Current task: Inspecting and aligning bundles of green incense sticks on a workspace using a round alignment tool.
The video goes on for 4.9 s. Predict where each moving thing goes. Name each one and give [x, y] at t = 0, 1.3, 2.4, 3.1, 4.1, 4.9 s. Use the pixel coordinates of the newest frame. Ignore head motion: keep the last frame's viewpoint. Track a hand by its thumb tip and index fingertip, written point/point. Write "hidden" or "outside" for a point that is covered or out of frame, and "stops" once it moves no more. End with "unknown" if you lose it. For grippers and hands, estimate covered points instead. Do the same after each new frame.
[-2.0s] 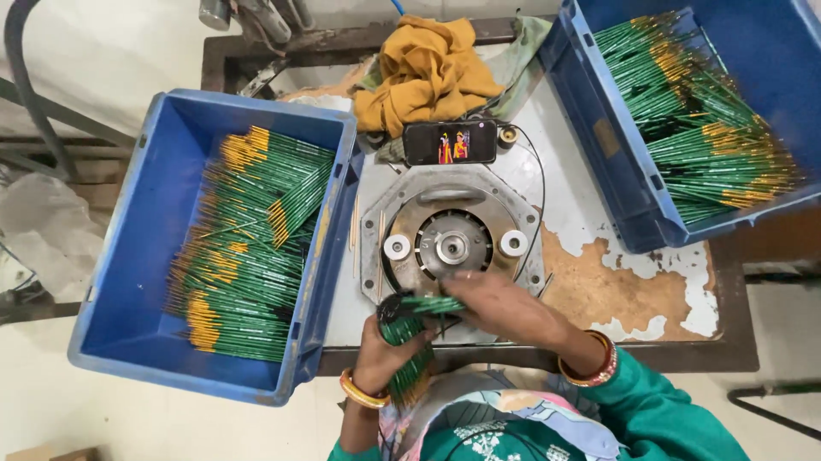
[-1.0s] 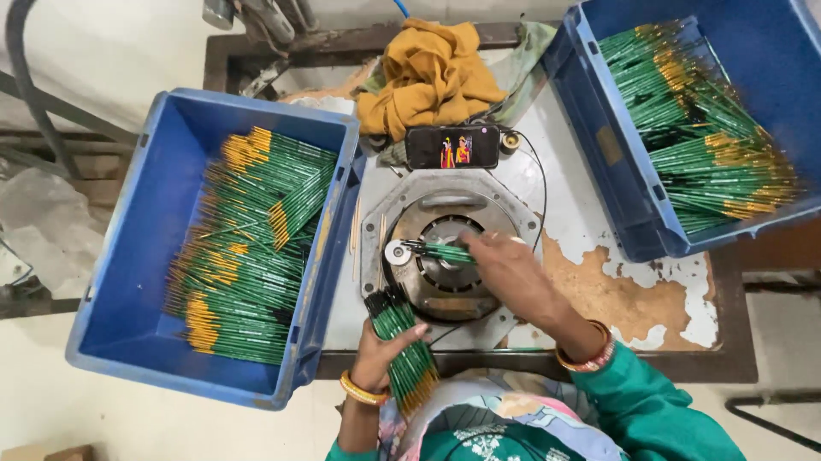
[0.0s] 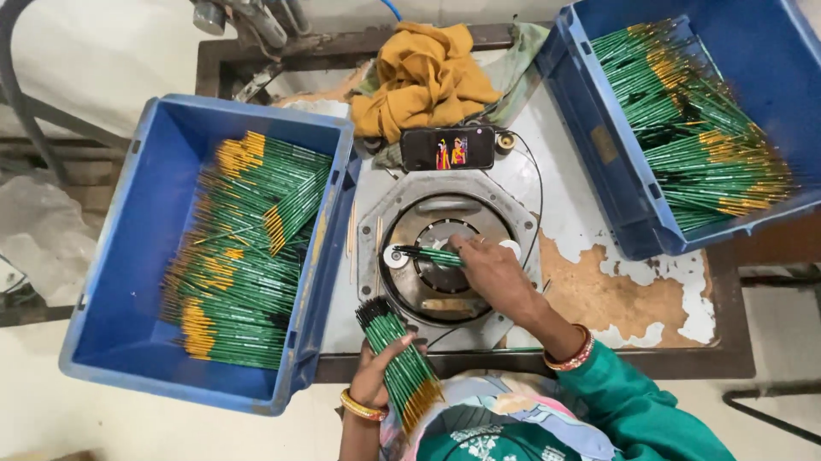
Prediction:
large bundle of green sticks: [402, 365] [408, 354] [402, 358] [395, 343] [402, 358] [399, 357]
small bunch of green sticks: [444, 257] [426, 319] [439, 257] [471, 259] [444, 253] [442, 251]
left hand: [406, 340]/[406, 332] [432, 342]/[427, 315] [409, 333]/[406, 323] [411, 328]/[406, 318] [411, 335]/[407, 323] [408, 329]/[401, 316]
right hand: [469, 263]/[456, 245] [448, 328]/[436, 309] [472, 257]/[456, 239] [460, 285]/[448, 263] [475, 254]/[461, 242] [477, 253]/[457, 229]

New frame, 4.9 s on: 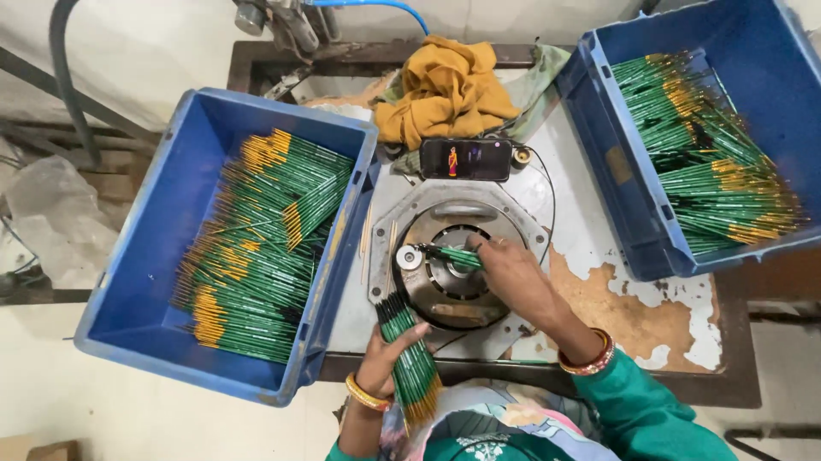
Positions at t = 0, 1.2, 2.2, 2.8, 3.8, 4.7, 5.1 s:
small bunch of green sticks: [460, 257] [471, 248] [446, 300] [456, 258] [470, 254] [467, 267] [467, 259]
left hand: [420, 332]/[414, 319] [430, 342]/[425, 330] [436, 342]/[428, 324] [417, 344]/[415, 335] [424, 348]/[419, 331] [429, 346]/[421, 330] [427, 331]/[422, 322]
right hand: [495, 262]/[477, 237] [478, 260]/[477, 247] [454, 303]/[450, 279] [480, 260]/[473, 245] [479, 269]/[473, 242] [469, 272]/[462, 253] [498, 272]/[489, 248]

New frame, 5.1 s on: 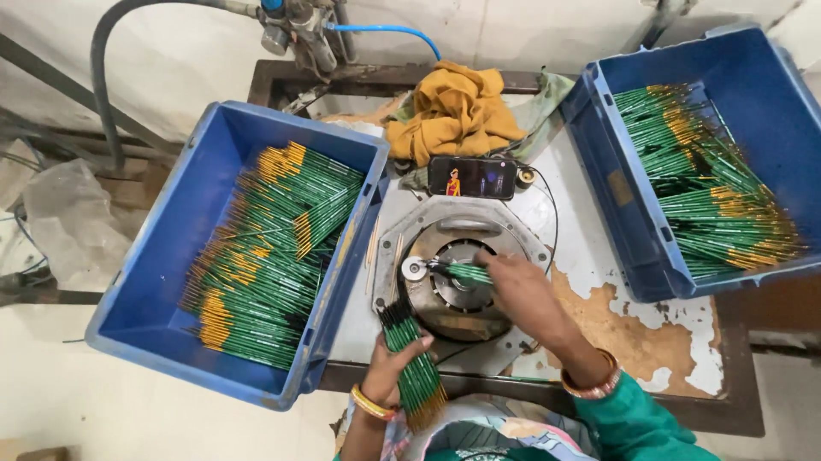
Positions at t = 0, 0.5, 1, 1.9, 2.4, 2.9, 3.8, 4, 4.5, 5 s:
small bunch of green sticks: [467, 271] [466, 293] [464, 270] [460, 275] [430, 338] [461, 267] [464, 272] [465, 290] [469, 273] [485, 289]
left hand: [427, 342]/[422, 334] [432, 356]/[425, 348] [427, 351]/[421, 338] [426, 350]/[422, 341] [434, 363]/[427, 331] [421, 352]/[418, 340] [426, 355]/[421, 345] [434, 356]/[424, 345] [427, 344]/[421, 335] [430, 357]/[428, 344]
right hand: [497, 284]/[489, 261] [469, 301]/[465, 269] [488, 295]/[480, 256] [488, 280]/[472, 254] [431, 341]/[433, 316] [484, 281]/[478, 258] [484, 278]/[476, 252] [470, 299]/[465, 265] [494, 290]/[487, 262] [471, 296]/[481, 280]

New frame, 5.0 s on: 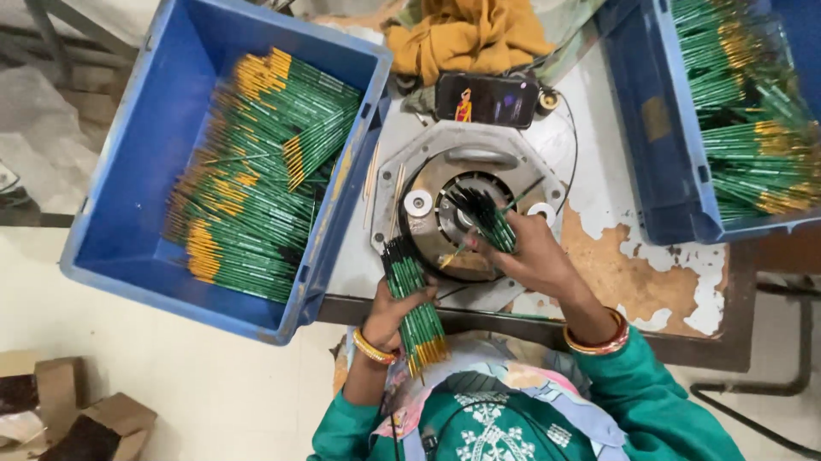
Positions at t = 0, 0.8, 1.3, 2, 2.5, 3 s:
large bundle of green sticks: [414, 305] [424, 307] [402, 306] [384, 287] [355, 252] [273, 111]
small bunch of green sticks: [493, 224] [472, 238] [553, 252] [756, 91] hidden hidden
left hand: [430, 293]/[427, 280] [444, 300]/[434, 288] [408, 285]/[406, 274] [396, 269]/[388, 254] [378, 236]/[366, 214] [297, 129]/[282, 79]
right hand: [477, 232]/[489, 214] [450, 257]/[454, 251] [541, 281]/[535, 261] [780, 166]/[751, 103] unknown

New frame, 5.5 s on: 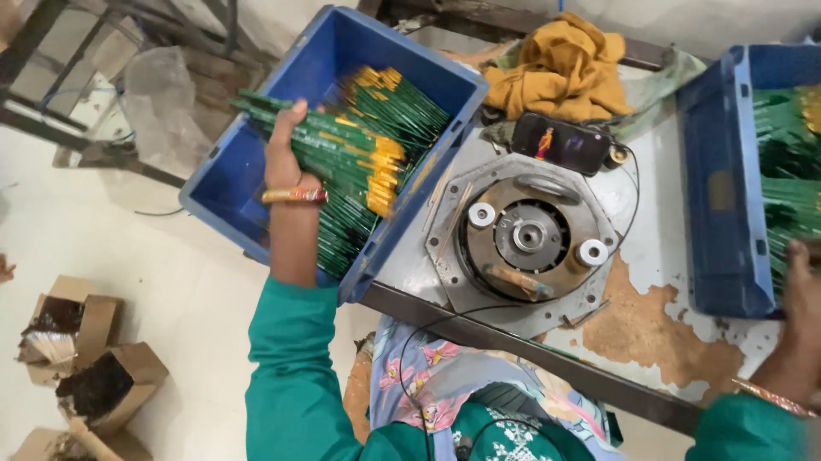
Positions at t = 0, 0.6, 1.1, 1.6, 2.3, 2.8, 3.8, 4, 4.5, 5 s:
large bundle of green sticks: [327, 151] [470, 336] [446, 340] [419, 335] [434, 338] [435, 336] [397, 351] [399, 345] [453, 337] [451, 332]
small bunch of green sticks: hidden hidden hidden [523, 343] [569, 300] [555, 251] [437, 315] [456, 312] [573, 254] [586, 266]
left hand: [297, 105]/[302, 106] [478, 316]/[481, 285] [458, 321]/[454, 300] [426, 312]/[421, 296] [438, 311]/[440, 299] [438, 309]/[440, 301] [403, 324]/[394, 312] [406, 322]/[397, 308] [464, 322]/[462, 305] [469, 327]/[458, 297]
right hand: [794, 259]/[794, 257] [462, 282]/[463, 272] [508, 287]/[505, 272] [532, 352]/[543, 335] [553, 318]/[557, 306] [555, 262]/[554, 249] [467, 316]/[460, 301] [471, 326]/[472, 308] [577, 262]/[578, 252] [556, 259]/[548, 261]

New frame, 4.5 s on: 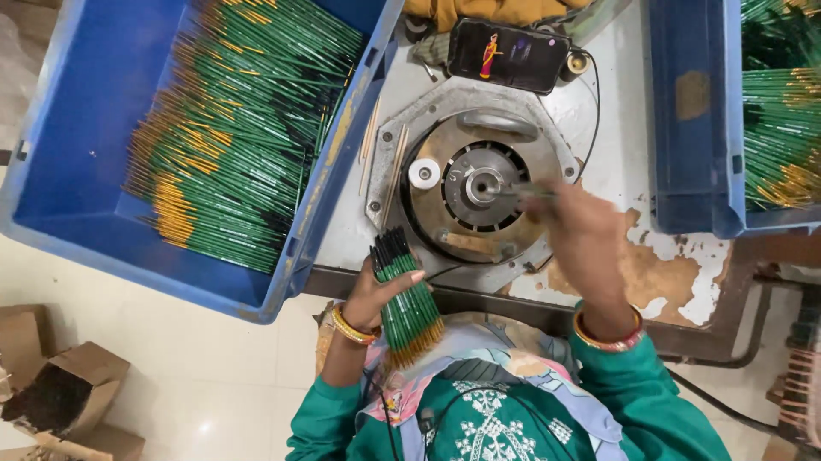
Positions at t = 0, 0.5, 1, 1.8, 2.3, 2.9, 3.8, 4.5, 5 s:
large bundle of green sticks: [407, 297] [403, 294] [404, 287] [402, 294] [414, 289] [397, 298] [395, 291] [397, 293] [401, 279]
small bunch of green sticks: [529, 192] [544, 197] [498, 174] [482, 189] [429, 265] [473, 189] [478, 183] [468, 178] [511, 204]
left hand: [416, 279]/[411, 258] [422, 286]/[405, 251] [424, 268]/[417, 252] [411, 262]/[408, 254] [434, 286]/[436, 255] [409, 280]/[403, 269] [409, 273]/[398, 258] [408, 273]/[401, 255] [422, 261]/[410, 246]
right hand: [535, 201]/[535, 189] [510, 193]/[500, 196] [499, 182]/[516, 186] [511, 199]/[504, 178] [452, 271]/[449, 250] [497, 201]/[483, 184] [491, 195]/[484, 175] [498, 188]/[492, 164] [495, 230]/[482, 198]

